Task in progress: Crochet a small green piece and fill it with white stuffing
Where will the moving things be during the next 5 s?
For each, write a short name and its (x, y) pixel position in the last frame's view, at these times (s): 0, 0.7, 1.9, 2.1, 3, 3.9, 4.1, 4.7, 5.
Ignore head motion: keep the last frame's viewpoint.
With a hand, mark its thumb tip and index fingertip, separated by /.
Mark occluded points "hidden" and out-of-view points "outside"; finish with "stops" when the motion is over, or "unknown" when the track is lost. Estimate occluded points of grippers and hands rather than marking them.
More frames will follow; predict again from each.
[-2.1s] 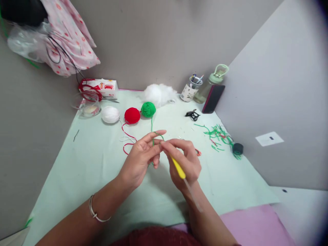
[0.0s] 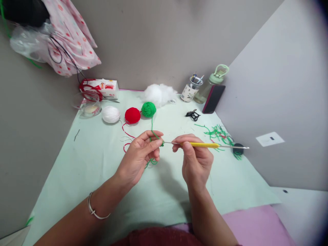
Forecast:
yellow-handled crochet hook: (202, 145) (194, 164) (205, 142) (208, 153) (199, 147) (198, 144) (201, 140) (208, 148) (192, 161)
left hand: (166, 139)/(163, 137) (170, 143)/(167, 134) (165, 141)/(166, 134) (164, 140)/(166, 135) (169, 144)/(168, 131) (168, 143)/(169, 134) (167, 142)/(168, 134) (165, 140)/(166, 131) (170, 143)/(167, 132)
right hand: (184, 141)/(177, 143) (173, 148)/(166, 144) (190, 141)/(180, 143) (185, 148)/(176, 145) (180, 141)/(172, 140) (180, 141)/(174, 140) (188, 139)/(179, 142) (187, 143)/(177, 141) (173, 147)/(166, 143)

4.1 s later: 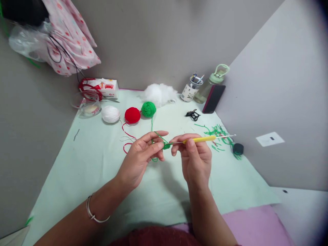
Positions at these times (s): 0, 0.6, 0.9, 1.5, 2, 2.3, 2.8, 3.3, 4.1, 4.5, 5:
yellow-handled crochet hook: (201, 139) (208, 147) (192, 161) (199, 142) (201, 141) (205, 145) (205, 143) (205, 144) (222, 168) outside hidden
small green crochet piece: (167, 146) (164, 143) (167, 146) (167, 145) (168, 146) (165, 145) (165, 145) (164, 145) (171, 158) (189, 234) outside
left hand: (166, 141)/(168, 134) (165, 140)/(166, 131) (170, 143)/(167, 132) (167, 141)/(169, 134) (169, 144)/(170, 134) (165, 143)/(167, 140) (164, 141)/(165, 141) (164, 142)/(164, 143) (174, 153)/(170, 152) outside/(190, 210) unknown
right hand: (188, 139)/(179, 141) (187, 143)/(177, 141) (173, 147)/(166, 143) (182, 139)/(176, 139) (186, 140)/(178, 140) (186, 139)/(178, 139) (188, 139)/(181, 140) (188, 139)/(179, 141) (194, 155)/(183, 154) (223, 239)/outside unknown

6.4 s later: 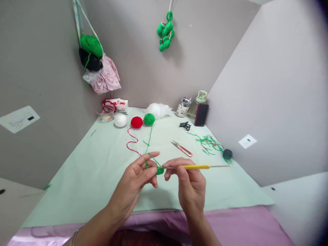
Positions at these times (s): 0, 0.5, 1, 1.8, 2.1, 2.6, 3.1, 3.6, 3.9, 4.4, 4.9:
yellow-handled crochet hook: (195, 167) (200, 167) (198, 166) (195, 174) (173, 209) (193, 173) (198, 182) (192, 189) (191, 183) (180, 191) (166, 199)
left hand: (160, 165)/(159, 154) (165, 166)/(164, 154) (164, 165)/(161, 152) (162, 171)/(161, 157) (166, 173)/(162, 157) (165, 170)/(166, 160) (162, 169)/(163, 160) (160, 169)/(160, 160) (158, 170)/(157, 160) (156, 168)/(158, 159) (157, 166)/(158, 159)
right hand: (179, 165)/(169, 167) (187, 163)/(178, 166) (186, 165)/(176, 169) (179, 170)/(171, 173) (164, 181)/(158, 176) (175, 167)/(169, 168) (180, 177)/(170, 174) (173, 178)/(165, 176) (174, 176)/(166, 175) (165, 178)/(157, 173) (161, 177)/(153, 172)

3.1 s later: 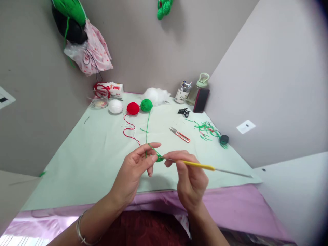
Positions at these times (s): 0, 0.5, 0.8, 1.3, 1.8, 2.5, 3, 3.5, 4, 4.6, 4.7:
yellow-handled crochet hook: (198, 165) (191, 172) (191, 166) (179, 174) (164, 182) (183, 151) (182, 171) (188, 165) (183, 182) (186, 159) (188, 169)
small green crochet piece: (159, 159) (158, 156) (156, 157) (153, 157) (154, 158) (154, 158) (153, 155) (154, 158) stops
left hand: (160, 153)/(161, 146) (159, 154)/(158, 145) (156, 155)/(155, 145) (154, 153)/(156, 145) (155, 151)/(156, 144) (154, 154)/(155, 145) (154, 153)/(150, 141) (155, 155)/(153, 143) (152, 154)/(152, 146) (154, 155)/(156, 148) (154, 154)/(156, 148)
right hand: (179, 161)/(169, 158) (171, 163)/(164, 160) (172, 161)/(164, 159) (163, 162)/(155, 158) (159, 162)/(151, 157) (172, 151)/(164, 154) (164, 160)/(155, 158) (171, 159)/(163, 159) (164, 169)/(155, 164) (173, 156)/(166, 156) (171, 161)/(163, 159)

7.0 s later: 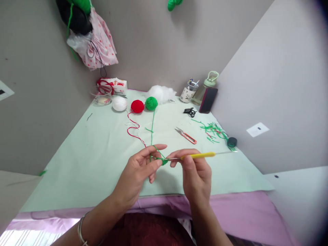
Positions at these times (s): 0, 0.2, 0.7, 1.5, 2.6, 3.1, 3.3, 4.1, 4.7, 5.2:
yellow-handled crochet hook: (200, 156) (198, 176) (199, 159) (195, 170) (186, 193) (196, 160) (194, 167) (196, 154) (201, 179) (200, 177)
right hand: (186, 155)/(175, 157) (176, 167)/(167, 162) (182, 156)/(174, 159) (175, 161)/(169, 157) (167, 172)/(158, 167) (181, 158)/(172, 160) (171, 162)/(164, 159) (185, 152)/(175, 156) (179, 169)/(169, 165) (178, 169)/(170, 164)

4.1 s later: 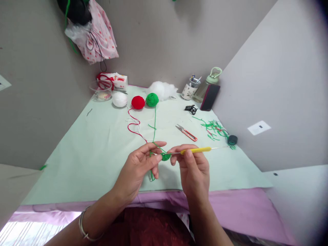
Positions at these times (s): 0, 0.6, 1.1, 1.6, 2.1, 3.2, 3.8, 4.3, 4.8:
yellow-handled crochet hook: (197, 150) (202, 175) (202, 173) (174, 195) (195, 160) (196, 169) (202, 157) (200, 158) (200, 159)
right hand: (186, 148)/(176, 152) (180, 165)/(171, 161) (180, 165)/(172, 160) (165, 168)/(158, 163) (177, 156)/(170, 156) (175, 159)/(168, 155) (185, 153)/(178, 152) (184, 155)/(177, 156) (182, 157)/(175, 159)

